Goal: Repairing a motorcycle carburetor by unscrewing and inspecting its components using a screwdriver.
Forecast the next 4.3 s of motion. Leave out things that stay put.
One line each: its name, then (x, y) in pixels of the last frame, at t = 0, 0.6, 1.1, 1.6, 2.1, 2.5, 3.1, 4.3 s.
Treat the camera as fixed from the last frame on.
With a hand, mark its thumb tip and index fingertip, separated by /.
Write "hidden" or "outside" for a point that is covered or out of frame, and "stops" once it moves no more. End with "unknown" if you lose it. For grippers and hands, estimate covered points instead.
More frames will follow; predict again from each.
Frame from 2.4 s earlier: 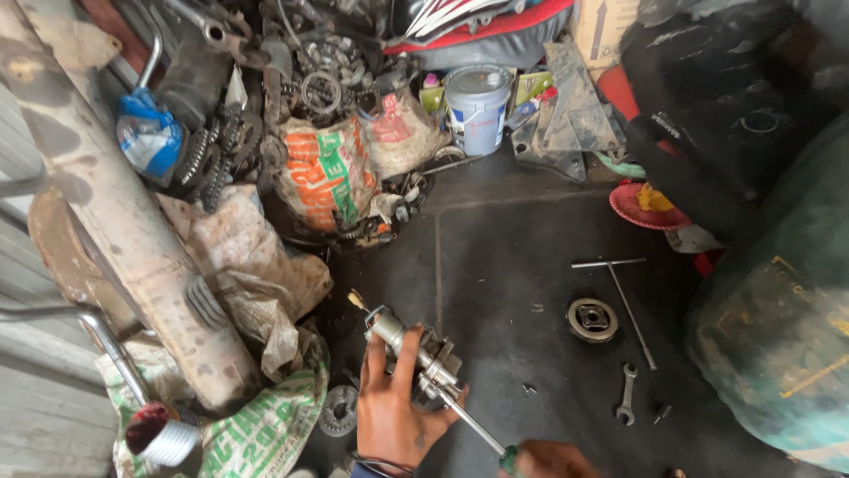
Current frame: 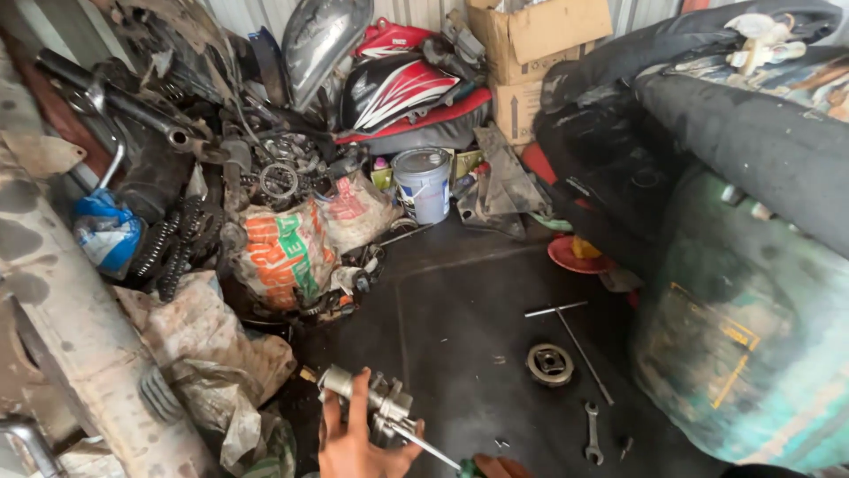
left hand: (419, 426)/(364, 359) (415, 430)/(368, 362) (416, 439)/(378, 363) (417, 437)/(378, 360) (415, 439)/(380, 359) (415, 432)/(379, 357) (414, 439)/(387, 355) (419, 430)/(379, 357)
right hand: (482, 473)/(484, 459) outside/(484, 466) outside outside outside/(477, 465) (480, 473)/(471, 467) outside outside/(482, 474)

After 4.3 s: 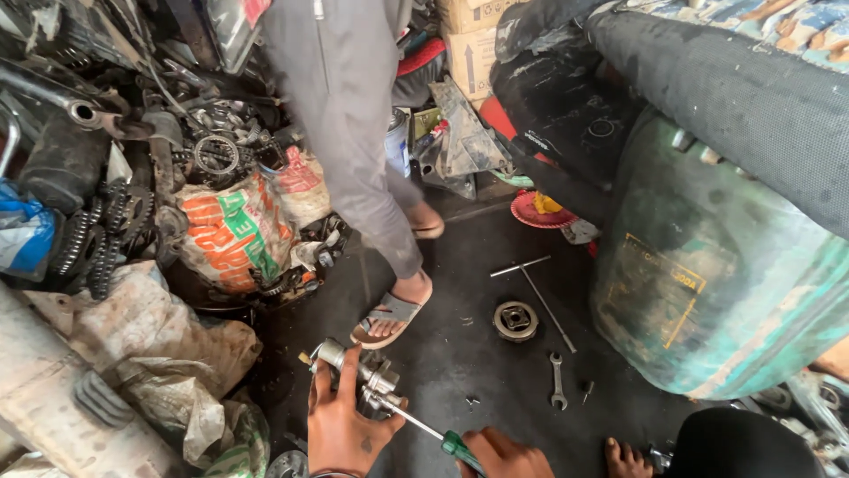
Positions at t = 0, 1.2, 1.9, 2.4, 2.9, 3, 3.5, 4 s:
green-handled screwdriver: (447, 441) (448, 451) (456, 445) (452, 453) (456, 445) (452, 448) (449, 454) (447, 463)
right hand: (466, 460)/(470, 438) (458, 465)/(463, 453) (468, 458)/(471, 471) (469, 460)/outside (463, 467)/(468, 451) (464, 462)/(463, 464) outside (454, 464)/outside

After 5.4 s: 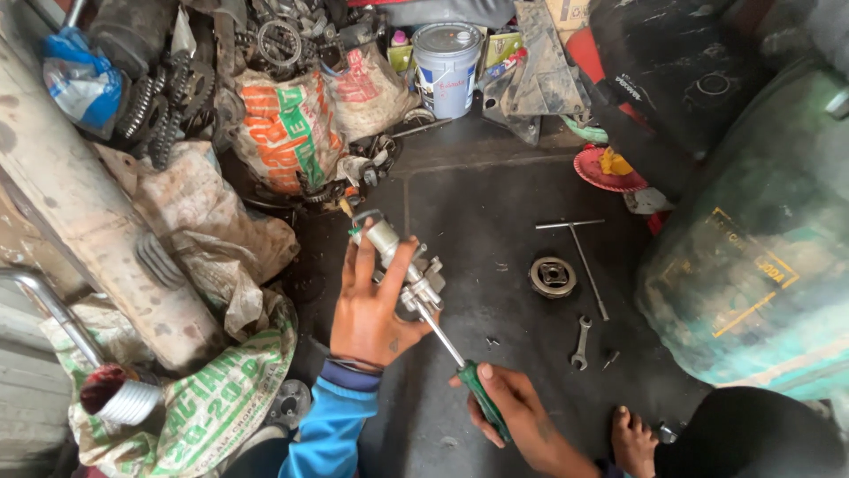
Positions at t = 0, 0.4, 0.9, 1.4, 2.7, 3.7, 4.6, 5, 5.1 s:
silver metal carburetor: (409, 270) (401, 266) (404, 272) (398, 273) (390, 274) (391, 273) (388, 263) (392, 270) (393, 270)
green-handled screwdriver: (466, 369) (459, 362) (446, 382) (451, 367) (454, 360) (462, 366) (472, 361) (466, 382) (466, 378)
left hand: (431, 308)/(412, 238) (422, 301)/(409, 237) (422, 321)/(418, 251) (418, 315)/(412, 251) (414, 313)/(403, 252) (420, 316)/(404, 253) (422, 306)/(396, 244) (431, 304)/(400, 250) (432, 303)/(397, 248)
right hand: (482, 371)/(458, 381) (452, 382)/(459, 372) (430, 399)/(441, 400) (449, 380)/(440, 361) (448, 381)/(450, 376) (459, 389)/(463, 369) (470, 386)/(471, 363) (485, 375)/(459, 412) (482, 383)/(464, 409)

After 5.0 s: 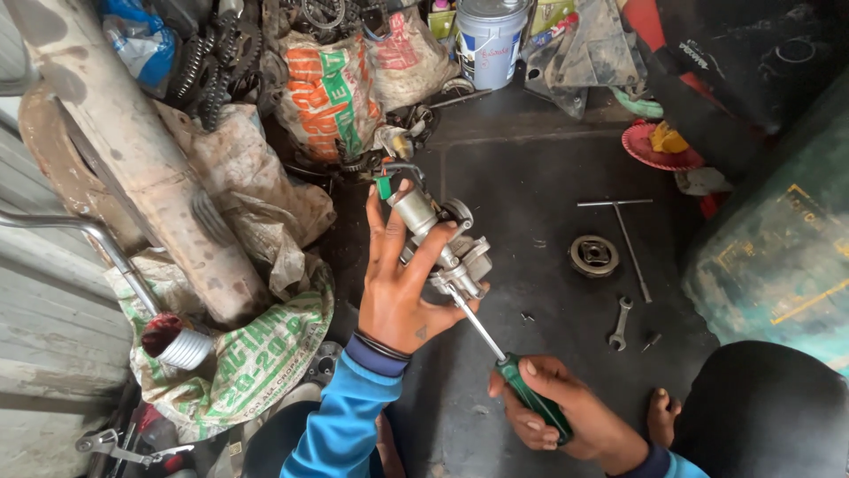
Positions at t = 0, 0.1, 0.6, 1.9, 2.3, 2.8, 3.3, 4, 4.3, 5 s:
silver metal carburetor: (442, 244) (443, 244) (457, 253) (454, 262) (455, 259) (456, 255) (441, 241) (352, 362) (371, 364) (430, 370)
green-handled screwdriver: (505, 364) (506, 359) (518, 361) (506, 377) (505, 377) (504, 376) (536, 359) (548, 337) (527, 334) (556, 267)
small metal screw: (528, 317) (528, 317) (528, 317) (528, 317) (528, 317) (528, 317) (528, 317) (528, 317) (522, 306) (506, 272)
left hand: (478, 283)/(453, 225) (478, 282)/(450, 222) (479, 294)/(467, 226) (474, 314)/(466, 247) (479, 304)/(469, 241) (481, 303)/(469, 241) (477, 279)/(444, 214) (321, 386)/(341, 340) unknown
right hand: (526, 359)/(496, 392) (522, 367)/(501, 390) (518, 375)/(524, 355) (521, 375)/(514, 417) (520, 370)/(507, 414) (519, 369)/(509, 415) (537, 363)/(528, 382) (542, 342)/(541, 338) (527, 338)/(525, 326) (516, 275)/(512, 266)

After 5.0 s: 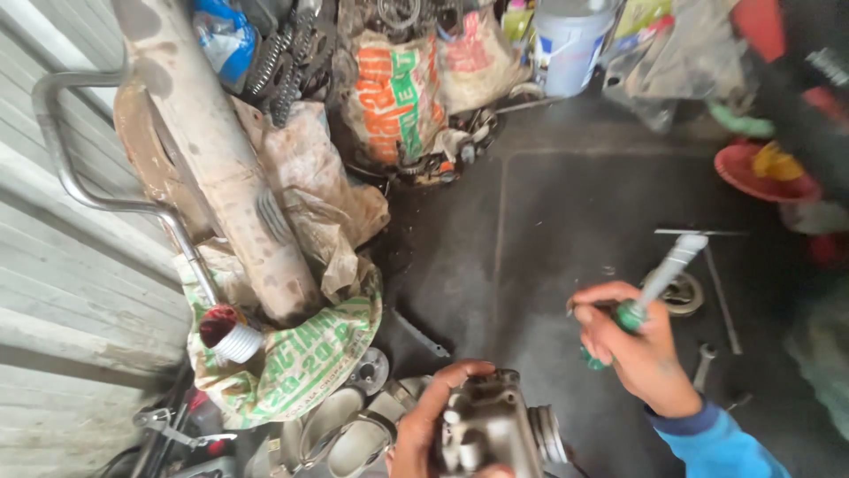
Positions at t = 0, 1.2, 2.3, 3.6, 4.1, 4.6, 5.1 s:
silver metal carburetor: (494, 428) (486, 465) (508, 463) (555, 467) (558, 454) (561, 443) (559, 437)
green-handled screwdriver: (634, 312) (586, 469) (576, 382) (753, 408) (729, 380) (717, 380) (682, 363)
small metal screw: (570, 309) hidden hidden (586, 437) (590, 415) (594, 407) (593, 407)
left hand: (505, 468)/(487, 373) outside/(477, 396) outside/(505, 407) outside/(567, 410) (578, 464)/(577, 405) (583, 457)/(575, 397) (587, 453)/(571, 393)
right hand: (585, 317)/(581, 306) outside/(549, 461) (566, 426)/(550, 392) outside/(798, 324) (820, 404)/(774, 307) (791, 403)/(756, 309) (650, 405)/(702, 331)

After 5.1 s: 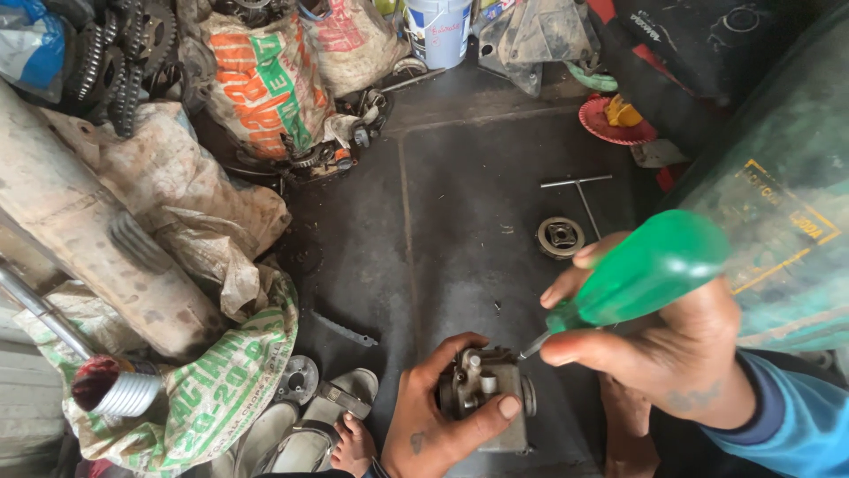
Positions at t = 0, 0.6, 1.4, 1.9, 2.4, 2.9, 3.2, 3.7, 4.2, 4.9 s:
silver metal carburetor: (488, 396) (487, 389) (485, 385) (484, 385) (476, 372) (375, 349) (361, 347) (354, 342) (352, 340) (348, 334)
green-handled screwdriver: (584, 305) (599, 335) (551, 295) (596, 330) (577, 337) (521, 349) (515, 357) (516, 354) (514, 352) (511, 347)
small metal screw: (517, 357) (513, 349) (507, 338) (496, 336) (507, 348) (415, 329) (407, 330) (402, 323) (391, 310) (398, 312)
left hand: (514, 406)/(496, 350) (509, 394)/(491, 344) (511, 385)/(489, 343) (503, 378)/(484, 342) (519, 393)/(473, 334) (427, 364)/(362, 324) (423, 366)/(351, 322) (418, 361)/(341, 320) (420, 348)/(341, 309) (414, 345)/(334, 311)
right hand: (561, 351)/(597, 271) (549, 391)/(536, 353) (550, 345)/(531, 305) (624, 327)/(602, 191) (595, 381)/(578, 304) (581, 398)/(534, 346) (562, 355)/(546, 370) (541, 364)/(532, 379) (533, 372)/(544, 342) (524, 371)/(534, 341)

